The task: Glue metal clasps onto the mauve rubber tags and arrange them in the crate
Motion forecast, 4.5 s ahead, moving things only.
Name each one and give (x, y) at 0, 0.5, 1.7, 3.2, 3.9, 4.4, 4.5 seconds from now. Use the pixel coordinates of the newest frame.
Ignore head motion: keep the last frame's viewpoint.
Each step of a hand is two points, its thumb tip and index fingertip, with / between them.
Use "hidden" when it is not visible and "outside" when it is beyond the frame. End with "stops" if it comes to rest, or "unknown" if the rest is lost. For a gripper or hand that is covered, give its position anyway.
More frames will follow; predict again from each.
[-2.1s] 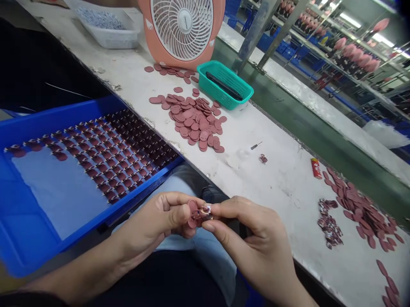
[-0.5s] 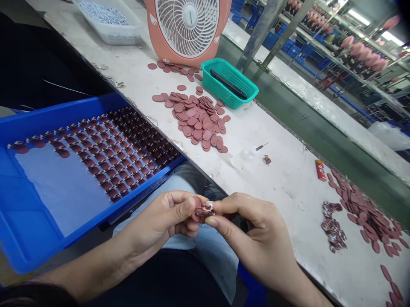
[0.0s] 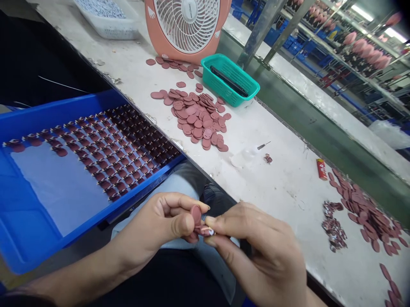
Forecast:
mauve rubber tag with metal clasp: (200, 223) (196, 235) (196, 219) (175, 191) (108, 162) (50, 160) (54, 160)
left hand: (203, 220)/(206, 212) (196, 233)/(205, 216) (200, 213)/(203, 218) (166, 182)/(186, 189) (110, 159)/(120, 166) (60, 157)/(54, 154) (62, 158)/(56, 156)
right hand: (208, 233)/(202, 233) (202, 246)/(195, 239) (203, 229)/(199, 226) (183, 197)/(179, 193) (122, 186)/(114, 176) (175, 191)/(168, 193) (177, 192)/(171, 194)

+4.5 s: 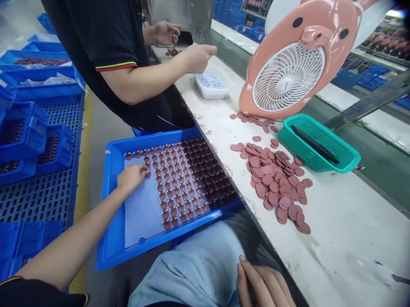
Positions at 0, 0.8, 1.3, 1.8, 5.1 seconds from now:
clear plastic glue bottle: (373, 271) (373, 271) (379, 283) outside hidden
mauve rubber tag: hidden hidden hidden (290, 306) outside
left hand: (150, 171)/(147, 168) (220, 181)/(223, 173) (255, 208)/(260, 203) outside outside/(296, 306)
right hand: (243, 262)/(238, 263) (337, 282)/outside (351, 272)/(350, 262) outside/(283, 285) unknown

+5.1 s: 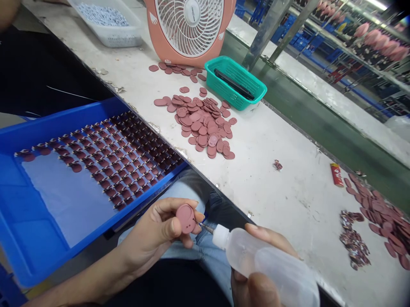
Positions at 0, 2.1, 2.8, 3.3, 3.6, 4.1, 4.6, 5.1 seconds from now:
clear plastic glue bottle: (269, 266) (256, 166) stops
mauve rubber tag: (186, 218) (176, 208) (199, 260) (203, 256) (204, 253) (204, 251) (201, 251) (201, 261)
metal clasp: hidden (360, 125) (222, 257) (218, 255) (214, 249) (215, 251) (210, 256) (212, 284)
left hand: (184, 225)/(194, 207) (176, 202)/(187, 198) (204, 258)/(208, 255) (210, 253)/(209, 252) (208, 242)/(209, 248) (204, 239)/(207, 250) (207, 238)/(209, 254) (207, 263)/(211, 255)
right hand: (253, 277)/(249, 231) (358, 122)/(358, 123) (221, 272)/(225, 269) (219, 267)/(217, 271) (216, 262)/(215, 267) (217, 263)/(214, 271) (213, 267)/(208, 268) (217, 289)/(203, 290)

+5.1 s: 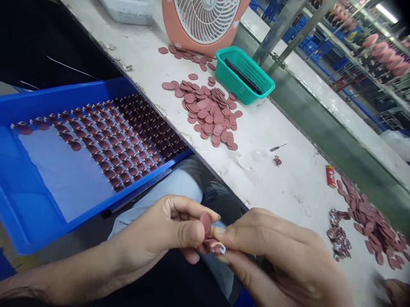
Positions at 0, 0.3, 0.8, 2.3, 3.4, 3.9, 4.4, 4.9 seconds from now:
mauve rubber tag: (206, 229) (205, 224) (197, 222) (192, 208) (68, 147) (73, 152) (78, 153) (78, 153)
metal clasp: (217, 247) (218, 241) (210, 227) (198, 213) (73, 148) (72, 152) (74, 150) (76, 147)
left hand: (214, 228)/(214, 226) (212, 222)/(215, 222) (201, 212)/(205, 224) (194, 204)/(197, 210) (83, 147)/(81, 150) (78, 155)/(73, 150) unknown
right hand: (219, 254)/(209, 249) (219, 238)/(207, 233) (205, 251)/(207, 207) (200, 220)/(194, 225) (185, 198)/(181, 199) (198, 195)/(196, 194) (236, 189)/(239, 187) (245, 159)/(251, 157)

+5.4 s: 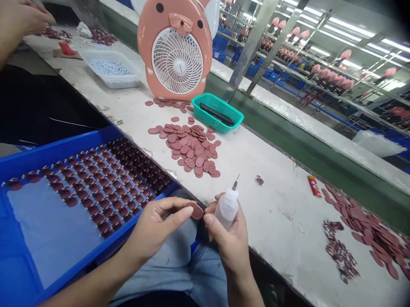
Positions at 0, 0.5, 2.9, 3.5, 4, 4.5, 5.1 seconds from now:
clear plastic glue bottle: (226, 209) (200, 242) hidden (253, 277) (253, 266) (250, 191) (239, 187)
mauve rubber tag: (195, 211) (176, 282) (181, 240) (180, 240) (182, 237) (171, 238) (180, 231)
left hand: (195, 208)/(199, 209) (178, 270)/(186, 280) (179, 251)/(187, 228) (177, 245)/(186, 229) (181, 239)/(188, 225) (170, 243)/(178, 224) (183, 240)/(183, 219)
right hand: (207, 212)/(216, 200) (184, 270)/(191, 232) unknown

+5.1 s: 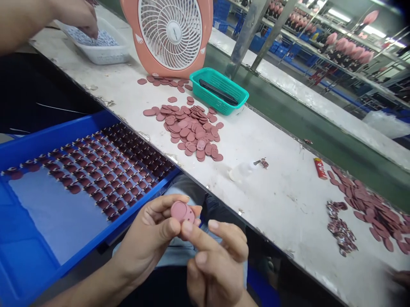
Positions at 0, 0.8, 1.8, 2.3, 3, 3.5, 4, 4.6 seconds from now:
mauve rubber tag: (183, 214) (207, 223) hidden hidden (202, 221) (207, 245) (206, 243) (201, 237)
metal clasp: hidden hidden hidden hidden (258, 205) (222, 240) (216, 240) (212, 238)
left hand: (185, 224)/(185, 202) (209, 233)/(206, 209) unknown
right hand: (196, 259)/(192, 280) (222, 225)/(213, 250) (289, 153)/(285, 157) (263, 102)/(266, 101) (263, 208)/(265, 203) (220, 252)/(219, 246) (217, 252)/(212, 255) (211, 248)/(207, 245)

